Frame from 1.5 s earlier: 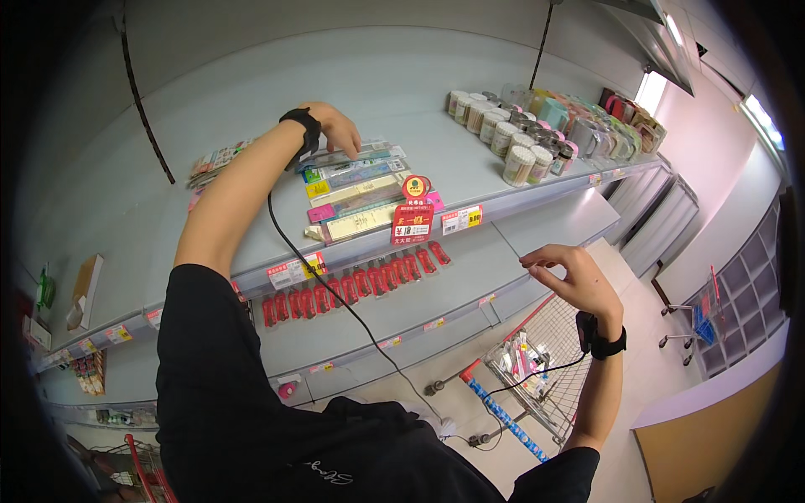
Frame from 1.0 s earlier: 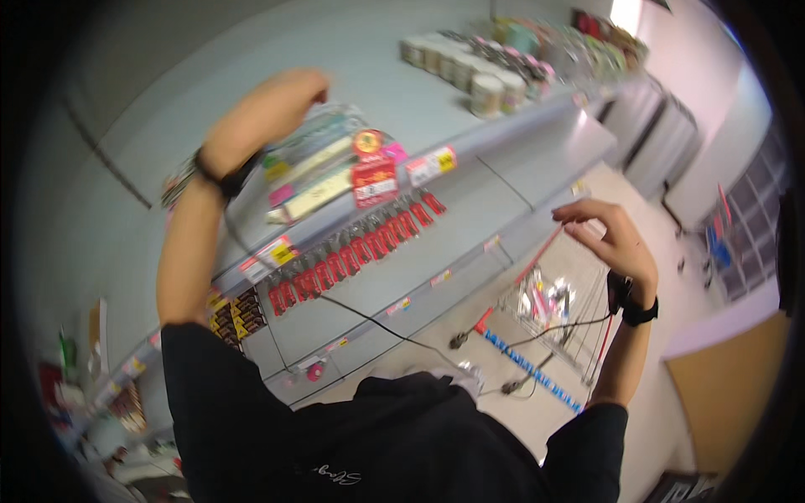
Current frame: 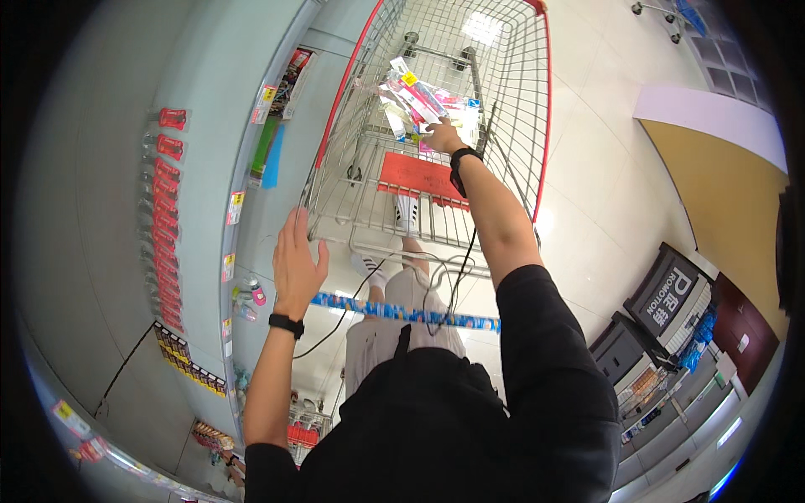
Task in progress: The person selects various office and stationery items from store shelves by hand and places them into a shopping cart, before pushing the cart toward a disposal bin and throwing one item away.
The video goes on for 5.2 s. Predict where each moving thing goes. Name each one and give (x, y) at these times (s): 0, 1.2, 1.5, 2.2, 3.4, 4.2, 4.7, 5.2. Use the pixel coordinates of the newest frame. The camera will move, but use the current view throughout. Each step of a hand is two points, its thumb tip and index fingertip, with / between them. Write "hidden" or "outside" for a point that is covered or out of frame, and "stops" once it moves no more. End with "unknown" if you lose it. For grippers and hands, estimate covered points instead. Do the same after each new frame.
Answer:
clear ruler in white printed sleeve: hidden (359, 110) (188, 460) (95, 431) hidden hidden hidden hidden
blue-gray ruler pack with yellow sticker: (421, 92) (421, 92) (421, 92) (421, 92) (421, 92) (433, 94) (456, 80) hidden
left hand: (317, 237)/(304, 213) (281, 262)/(268, 243) (173, 465)/(141, 461) (100, 442)/(95, 432) (328, 266)/(325, 249) (333, 278)/(319, 255) (336, 290)/(321, 270) (251, 368)/(227, 362)
right hand: (423, 138)/(425, 128) (425, 143)/(425, 116) (245, 459)/(219, 440) unknown

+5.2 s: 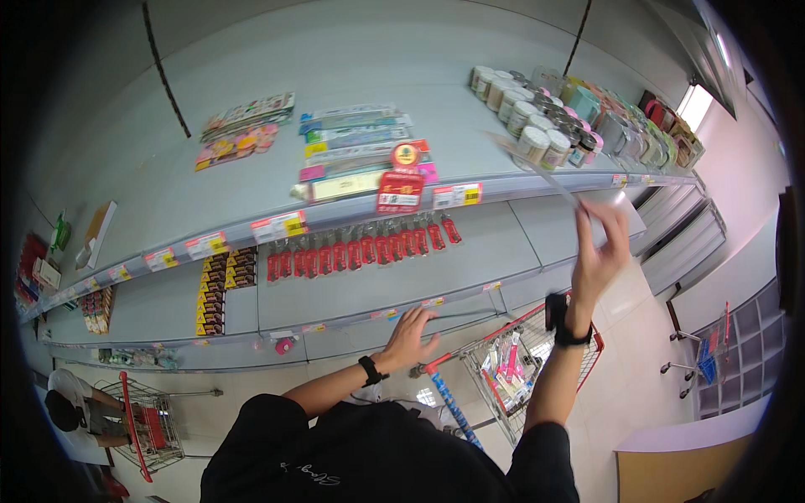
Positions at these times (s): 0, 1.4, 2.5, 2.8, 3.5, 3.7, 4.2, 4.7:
blue-gray ruler pack with yellow sticker: (543, 176) hidden hidden hidden (360, 150) stops
pink ruler pack: (508, 352) (508, 352) (509, 347) (523, 346) (584, 295) (557, 194) (362, 138) hidden
left hand: (436, 335)/(435, 316) (460, 404)/(474, 400) (473, 356)/(479, 342) (475, 353)/(482, 340) (445, 333)/(439, 333) (415, 328)/(395, 327) (407, 361)/(395, 357) (452, 382)/(441, 380)
right hand: (581, 210)/(584, 205) (688, 319)/(680, 309) (501, 360)/(503, 360) (524, 356)/(522, 355) (581, 319)/(590, 305) (549, 238)/(560, 208) (384, 146)/(378, 125) (618, 222)/(608, 209)

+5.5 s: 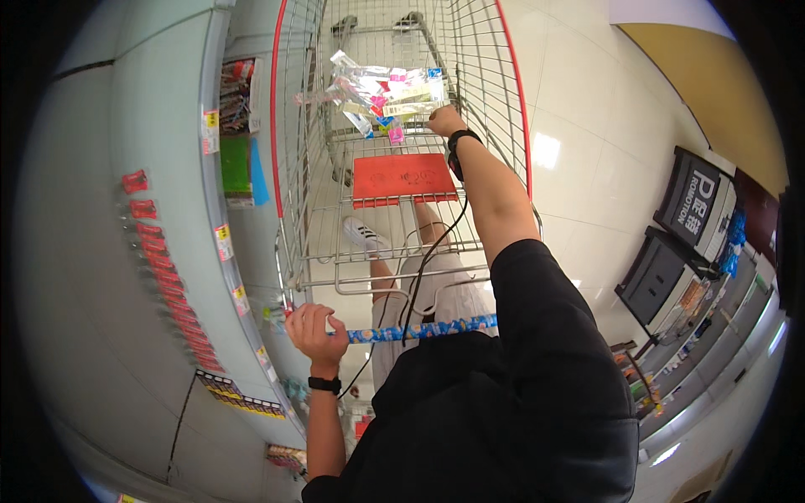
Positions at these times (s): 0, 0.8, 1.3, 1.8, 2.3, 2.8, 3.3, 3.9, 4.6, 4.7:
cream ruler pack: (416, 96) (396, 101) hidden outside stops
clear ruler pack with pink header: (395, 122) (395, 122) (395, 122) (395, 122) (395, 122) (395, 122) (395, 122) (405, 140) hidden hidden
left hand: (328, 316)/(328, 311) (326, 328)/(327, 329) (243, 424)/(241, 422) (269, 450)/(268, 450) (272, 429)/(274, 425) (306, 379)/(305, 379) (316, 369)/(317, 369) (322, 370)/(319, 372) (290, 425)/(291, 420) (286, 426)/(287, 421)
right hand: (429, 123)/(431, 119) (407, 106)/(407, 98) unknown

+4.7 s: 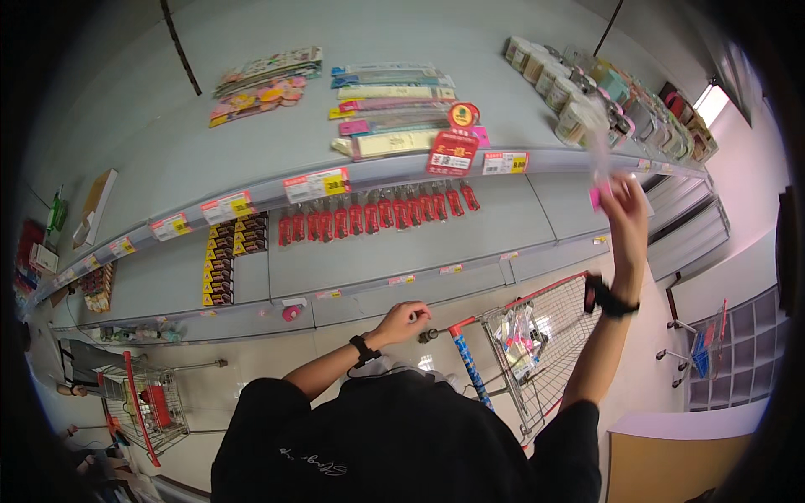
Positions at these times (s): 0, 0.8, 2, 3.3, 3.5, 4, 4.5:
clear ruler pack with pink header: (599, 161) (395, 96) (395, 96) (395, 96) (395, 96) hidden hidden
clear ruler pack with red header: hidden hidden (513, 292) (550, 176) (479, 94) (449, 128) hidden
left hand: (428, 317)/(430, 317) (420, 316)/(422, 319) (468, 331)/(466, 327) (474, 348)/(476, 346) (481, 333)/(486, 330) (434, 308)/(438, 304) (452, 331)/(457, 331)
right hand: (604, 190)/(609, 173) (553, 119)/(549, 98) (506, 309)/(506, 307) (559, 203)/(563, 187) (525, 129)/(516, 109) (463, 115)/(465, 114) (581, 215)/(582, 196)

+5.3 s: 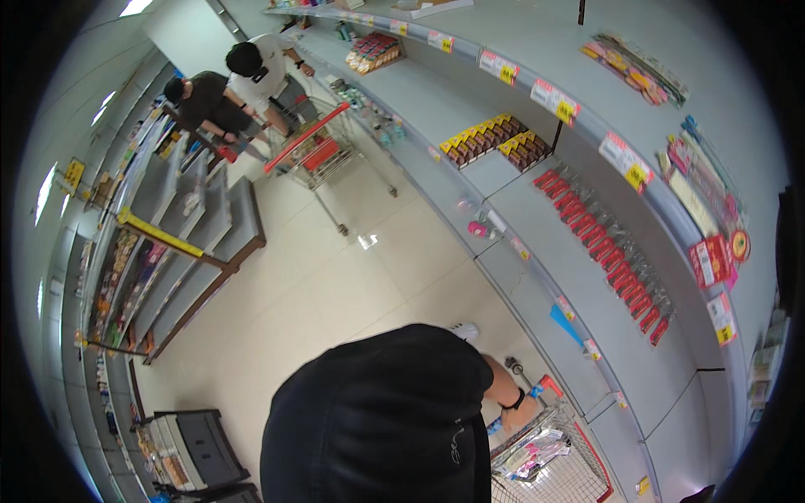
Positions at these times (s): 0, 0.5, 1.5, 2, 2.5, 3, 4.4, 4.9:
yellow-green ruler pack: hidden hidden (511, 418) (526, 424) (592, 444) (715, 199) hidden hidden
left hand: (510, 427)/(514, 418) (484, 398)/(485, 390) (522, 381)/(525, 377) (518, 381)/(521, 378) (524, 405)/(526, 401) (676, 143)/(681, 122) (579, 376)/(587, 376) (555, 384)/(553, 375)
right hand: (552, 432)/(554, 428) (493, 454)/(495, 453) (512, 421)/(512, 420) (527, 433)/(531, 431) (586, 449)/(593, 447) (719, 226)/(723, 219) outside (532, 463)/(529, 461)

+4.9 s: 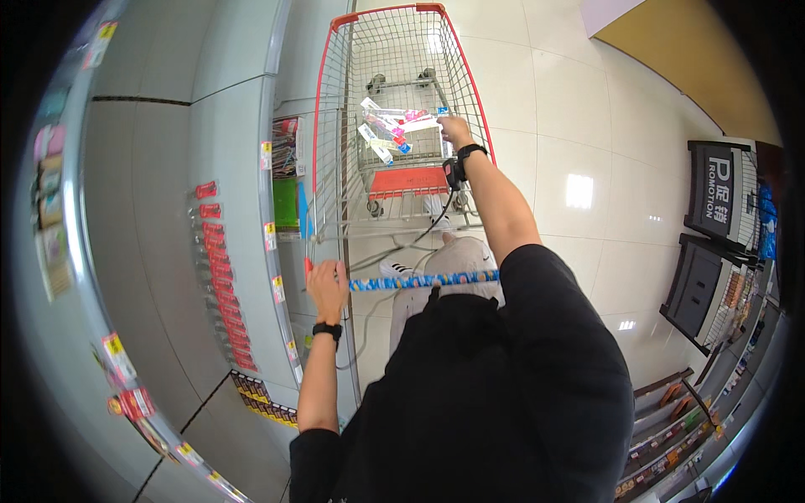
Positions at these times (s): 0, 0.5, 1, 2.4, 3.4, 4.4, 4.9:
white ruler pack with blue header: (444, 133) (444, 133) (445, 130) (394, 135) (148, 400) hidden hidden
left hand: (342, 264)/(340, 270) (341, 273)/(338, 282) (442, 235)/(431, 227) (386, 262)/(374, 269) (296, 393)/(297, 391) (353, 266)/(346, 255) (339, 256)/(328, 235)
right hand: (432, 121)/(433, 122) (397, 151)/(403, 152) (432, 110)/(436, 115) (395, 136)/(397, 129) (139, 399)/(137, 396) outside/(321, 3) (394, 117)/(393, 119)

